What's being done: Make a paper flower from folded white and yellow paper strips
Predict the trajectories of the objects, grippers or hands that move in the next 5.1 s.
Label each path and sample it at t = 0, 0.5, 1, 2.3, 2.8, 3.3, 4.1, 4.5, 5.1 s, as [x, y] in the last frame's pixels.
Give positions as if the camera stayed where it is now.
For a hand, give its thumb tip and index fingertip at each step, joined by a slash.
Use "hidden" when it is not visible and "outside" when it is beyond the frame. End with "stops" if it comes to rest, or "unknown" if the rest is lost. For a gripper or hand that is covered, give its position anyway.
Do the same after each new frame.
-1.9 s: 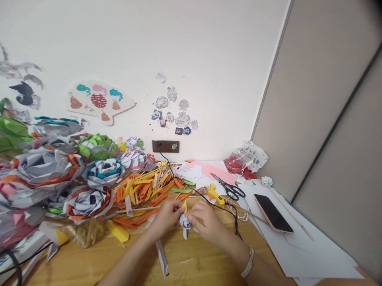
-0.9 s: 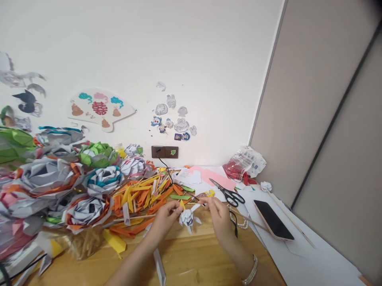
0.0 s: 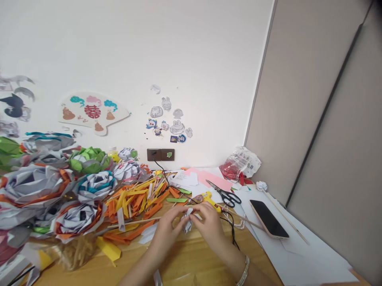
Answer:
white and yellow paper flower: [188, 222] [189, 219] [183, 245] [181, 241] [181, 241] [182, 239] [183, 232] [187, 230] [189, 225]
left hand: [188, 217]/[190, 211] [185, 219]/[188, 221] [189, 229]/[183, 231] [183, 224]/[180, 227] [185, 224]/[180, 226] [182, 219]/[178, 221] [179, 218]/[179, 215] [187, 220]/[185, 218] [188, 217]/[186, 212]
right hand: [193, 214]/[190, 212] [192, 217]/[188, 217] [185, 235]/[191, 232] [185, 231]/[180, 233] [189, 233]/[175, 235] [187, 230]/[173, 233] [187, 218]/[191, 216] [190, 217]/[191, 215] [188, 214]/[189, 210]

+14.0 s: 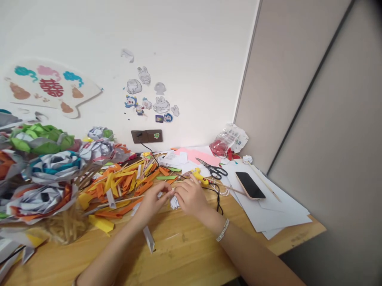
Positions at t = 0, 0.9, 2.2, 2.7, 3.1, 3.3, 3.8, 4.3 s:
white and yellow paper flower: [175, 202] [177, 200] [176, 210] [175, 210] [176, 211] [175, 214] [175, 213] [174, 210]
left hand: [174, 191]/[171, 194] [174, 191]/[171, 191] [175, 199]/[171, 201] [178, 201]/[172, 202] [176, 203]/[173, 203] [176, 204]/[173, 206] [176, 205]/[173, 204] [175, 200]/[171, 200]
right hand: [176, 192]/[175, 195] [174, 190]/[175, 188] [176, 200]/[179, 198] [175, 200]/[179, 200] [176, 201]/[178, 200] [177, 204]/[179, 203] [176, 203]/[178, 204] [175, 201]/[172, 201]

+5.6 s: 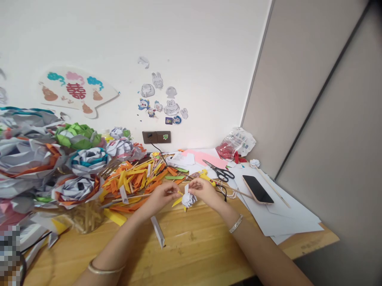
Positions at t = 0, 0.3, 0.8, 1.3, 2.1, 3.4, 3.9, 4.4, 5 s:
white and yellow paper flower: [189, 199] [187, 200] [187, 195] [187, 192] [186, 209] [185, 209] [182, 209] [180, 206] [184, 192]
left hand: [181, 196]/[179, 196] [184, 195]/[186, 189] [185, 191]/[186, 190] [181, 193]/[184, 192] [184, 200]/[179, 203] [183, 194]/[181, 200] [183, 195]/[179, 199] [180, 191]/[177, 196] [178, 185]/[176, 185]
right hand: [187, 191]/[189, 187] [187, 191]/[189, 190] [188, 189]/[188, 189] [190, 190]/[188, 191] [184, 200]/[188, 198] [186, 200]/[184, 200] [185, 202]/[180, 206] [191, 200]/[179, 205] [191, 185]/[192, 183]

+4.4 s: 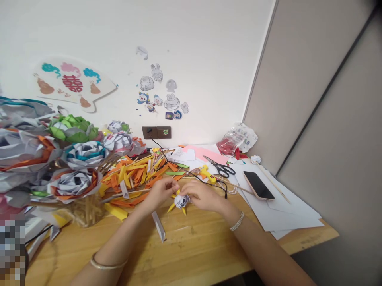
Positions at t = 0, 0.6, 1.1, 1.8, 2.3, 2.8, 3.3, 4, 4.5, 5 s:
white and yellow paper flower: [181, 201] [184, 187] [186, 197] [189, 196] [186, 192] [186, 185] [188, 204] [184, 199] [185, 199] [185, 204]
left hand: [181, 186]/[177, 191] [178, 181]/[176, 180] [186, 188]/[188, 181] [186, 188]/[184, 187] [183, 184]/[182, 185] [182, 187]/[186, 187] [189, 193]/[186, 198] [187, 190]/[184, 192] [187, 189]/[184, 191] [185, 192]/[183, 193]
right hand: [192, 196]/[180, 200] [192, 180]/[193, 178] [187, 186]/[184, 183] [187, 186]/[185, 185] [187, 185]/[184, 181] [189, 186]/[186, 187] [186, 192]/[189, 189] [185, 192]/[188, 189] [188, 190]/[189, 190] [185, 197]/[188, 193]

